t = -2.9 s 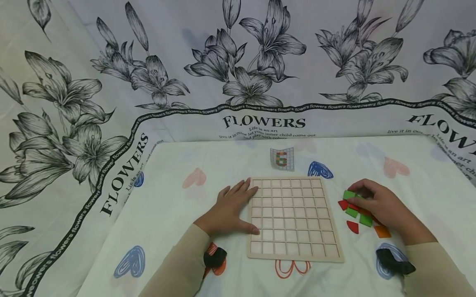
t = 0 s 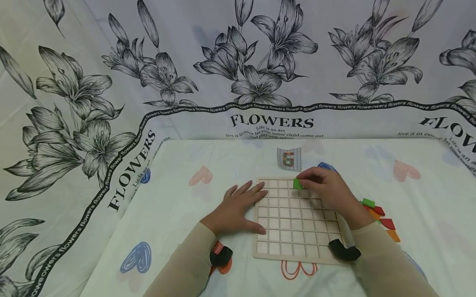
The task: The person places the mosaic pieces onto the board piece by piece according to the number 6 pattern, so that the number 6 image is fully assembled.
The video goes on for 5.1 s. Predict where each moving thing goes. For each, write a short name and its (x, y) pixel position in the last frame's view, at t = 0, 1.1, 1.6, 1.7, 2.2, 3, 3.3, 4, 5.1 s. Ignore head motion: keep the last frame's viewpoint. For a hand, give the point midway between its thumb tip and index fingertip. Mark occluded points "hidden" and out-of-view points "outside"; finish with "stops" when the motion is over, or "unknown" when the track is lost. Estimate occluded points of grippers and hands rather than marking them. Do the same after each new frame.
green square mosaic tile: (297, 184) (293, 193) stops
right hand: (294, 180) (291, 189) (290, 187) (290, 185) (292, 177) (313, 169) (326, 170) (343, 181) (344, 206)

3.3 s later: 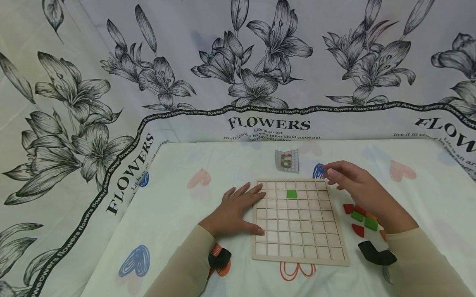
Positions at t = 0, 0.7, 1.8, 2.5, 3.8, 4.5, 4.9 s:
red quarter-circle mosaic tile: (348, 209) (348, 209) (349, 205) (353, 199) (347, 195) (332, 201) (322, 202)
right hand: (322, 171) (340, 182) (341, 206) (342, 201) (342, 193) (330, 199) (321, 200)

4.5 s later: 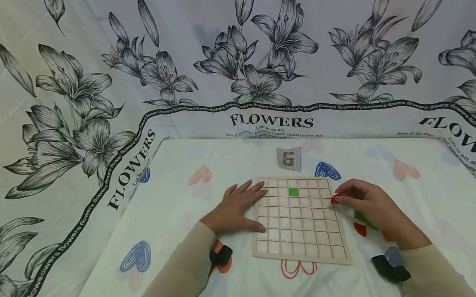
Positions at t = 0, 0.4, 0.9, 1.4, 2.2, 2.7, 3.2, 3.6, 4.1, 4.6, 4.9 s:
red quarter-circle mosaic tile: (335, 200) (326, 201) (313, 195) (297, 187) (283, 189) stops
right hand: (332, 198) (323, 199) (311, 193) (295, 185) (280, 188) (278, 190) (279, 189) (278, 185) (289, 175) (305, 174) (318, 175)

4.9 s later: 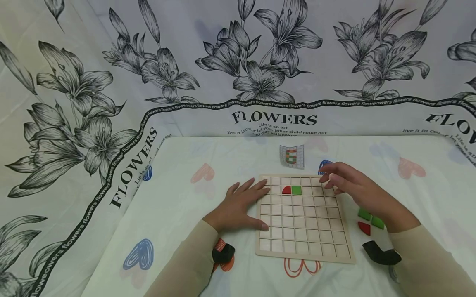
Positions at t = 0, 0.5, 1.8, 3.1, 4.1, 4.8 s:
right hand: (321, 174) (344, 176) (364, 196) (362, 203) (365, 192) (361, 188)

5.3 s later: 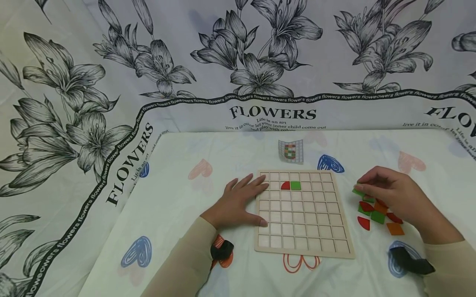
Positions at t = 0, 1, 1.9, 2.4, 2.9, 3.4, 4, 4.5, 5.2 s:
green square mosaic tile: (358, 191) (335, 195) (302, 187) (289, 185) (287, 193) stops
right hand: (355, 186) (332, 192) (298, 185) (287, 182) (284, 190) (283, 192) (283, 192) (283, 191) (281, 185)

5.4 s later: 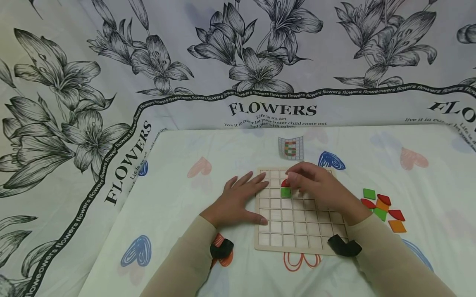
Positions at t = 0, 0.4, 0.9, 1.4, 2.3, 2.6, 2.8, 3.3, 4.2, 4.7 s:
right hand: (284, 176) (295, 161) (315, 158) (337, 163) (362, 175) (363, 181) (363, 186) (363, 191) (365, 188) (365, 183)

